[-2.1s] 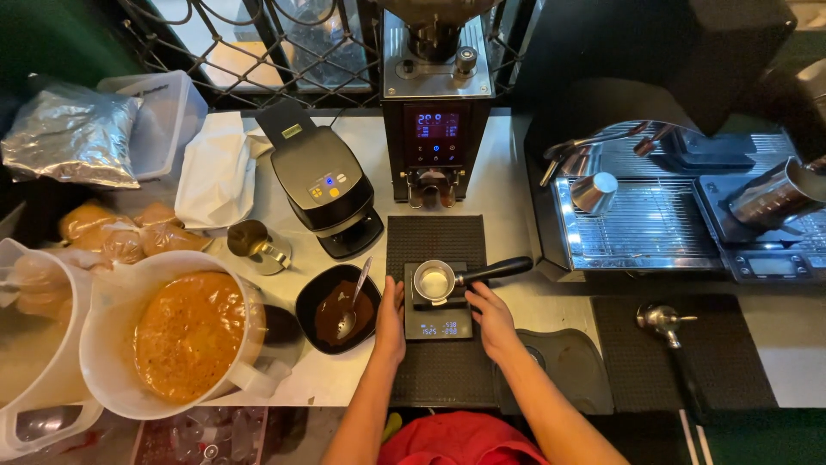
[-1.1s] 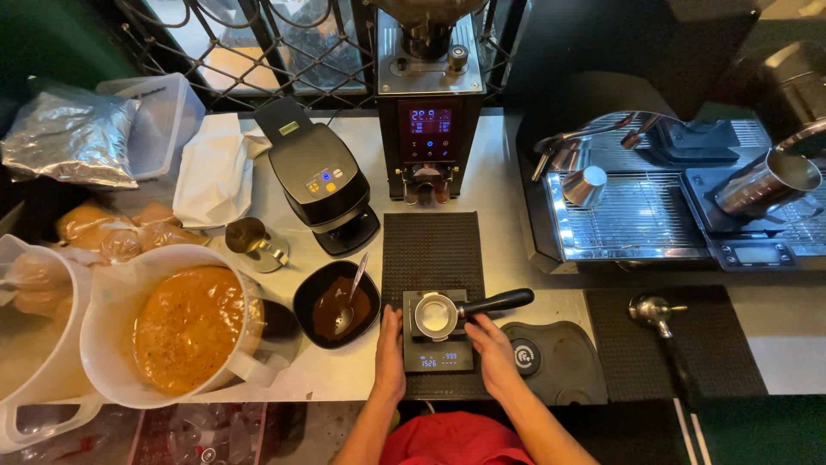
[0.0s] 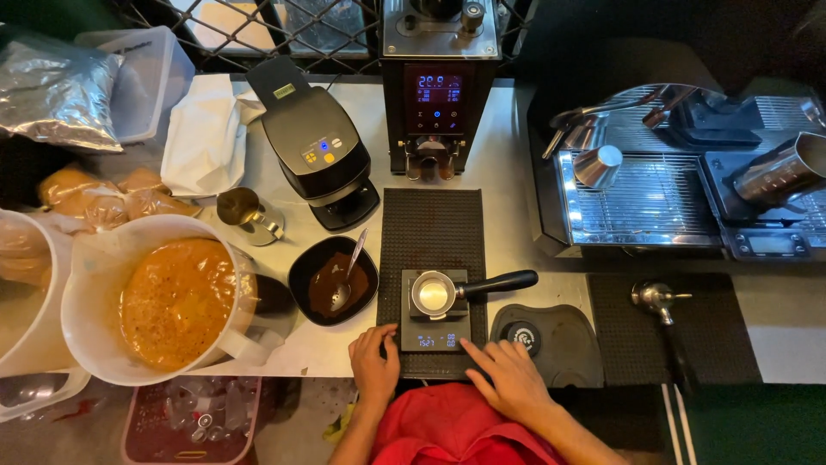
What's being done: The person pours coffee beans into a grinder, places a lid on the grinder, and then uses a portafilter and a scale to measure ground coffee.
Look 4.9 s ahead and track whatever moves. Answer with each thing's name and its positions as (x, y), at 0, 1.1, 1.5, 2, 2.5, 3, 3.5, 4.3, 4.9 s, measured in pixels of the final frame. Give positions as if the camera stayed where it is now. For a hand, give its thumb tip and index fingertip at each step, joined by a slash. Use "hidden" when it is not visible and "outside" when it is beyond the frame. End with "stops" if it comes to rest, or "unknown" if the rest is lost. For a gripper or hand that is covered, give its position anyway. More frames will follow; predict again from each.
black-handled bottomless portafilter: (465, 288) (460, 257) (437, 197) (430, 191) stops
left hand: (388, 338)/(396, 329) (387, 330)/(394, 327) (386, 329)/(393, 327) (386, 329)/(393, 327) (389, 330)/(394, 327) (393, 343)/(390, 358) (507, 405)/(498, 413) (666, 368)/(660, 363) (656, 356)/(651, 353)
right hand: (469, 371)/(464, 339) (467, 255)/(479, 279) (438, 218)/(439, 231) (423, 200)/(419, 211) (469, 236)/(469, 218) (471, 365)/(466, 361) (528, 378)/(521, 372) (669, 355)/(684, 333) (674, 344)/(669, 343)

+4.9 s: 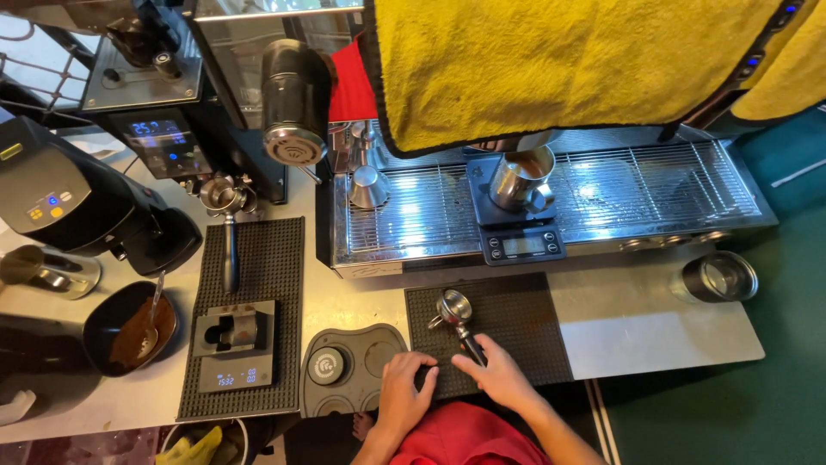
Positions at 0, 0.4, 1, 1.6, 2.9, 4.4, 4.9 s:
left hand: (435, 369)/(435, 366) (429, 370)/(431, 368) (430, 372)/(430, 371) (425, 379)/(426, 374) (345, 377)/(339, 344) (339, 363)/(335, 336) (330, 357)/(338, 340)
right hand: (461, 354)/(465, 352) (465, 354)/(473, 333) (467, 350)/(473, 324) (430, 374)/(425, 349) (381, 362)/(386, 335) (378, 351)/(396, 321) (382, 346)/(391, 325)

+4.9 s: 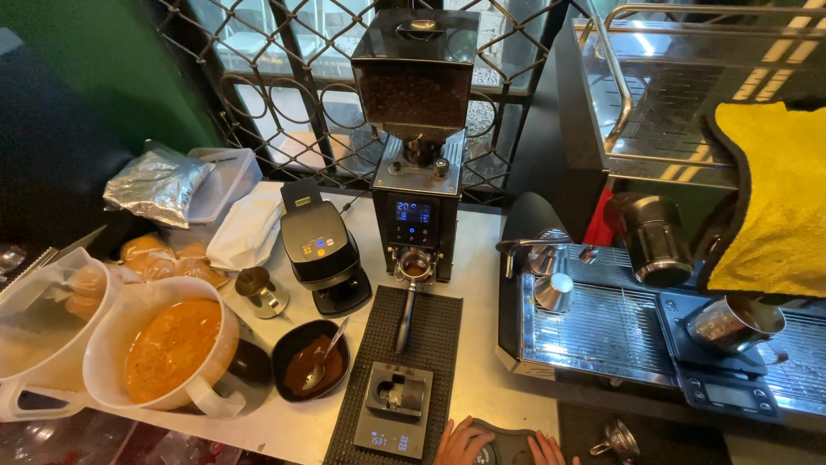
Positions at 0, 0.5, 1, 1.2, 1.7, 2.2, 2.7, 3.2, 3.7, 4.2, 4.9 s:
left hand: (506, 453)/(499, 436) (498, 449)/(497, 439) (494, 448)/(497, 436) (502, 452)/(499, 435) (505, 458)/(499, 438) (449, 454)/(446, 436) (344, 410)/(349, 392) (346, 415)/(356, 396) stops
right hand: (514, 455)/(522, 435) (514, 452)/(521, 436) (513, 456)/(520, 438) outside/(520, 440) outside/(523, 441) (473, 444)/(481, 412) (437, 425)/(438, 396) (435, 421)/(437, 394) (437, 414)/(445, 387) (436, 413)/(440, 389) (436, 414)/(440, 391)

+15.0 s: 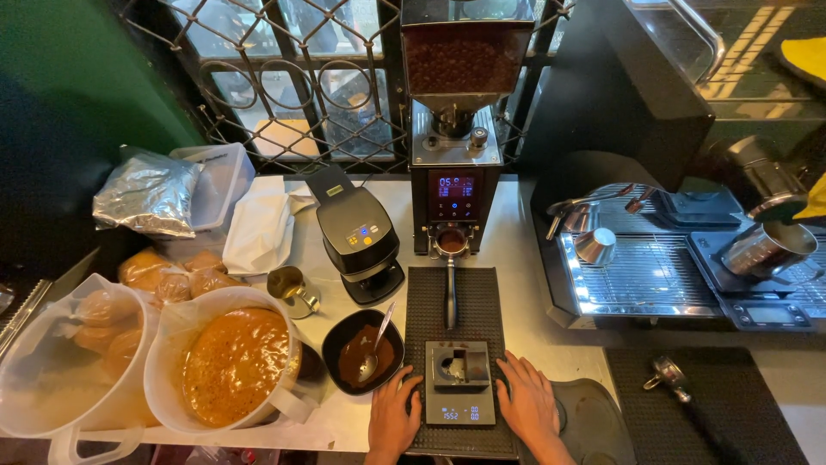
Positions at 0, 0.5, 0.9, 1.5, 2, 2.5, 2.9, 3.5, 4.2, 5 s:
left hand: (416, 395)/(421, 380) (416, 394)/(421, 379) (416, 393)/(421, 379) (416, 394)/(421, 380) (416, 395)/(421, 379) (416, 395)/(421, 379) (416, 395)/(421, 379) (416, 395)/(421, 379) (421, 395)/(419, 368) (423, 412)/(423, 381)

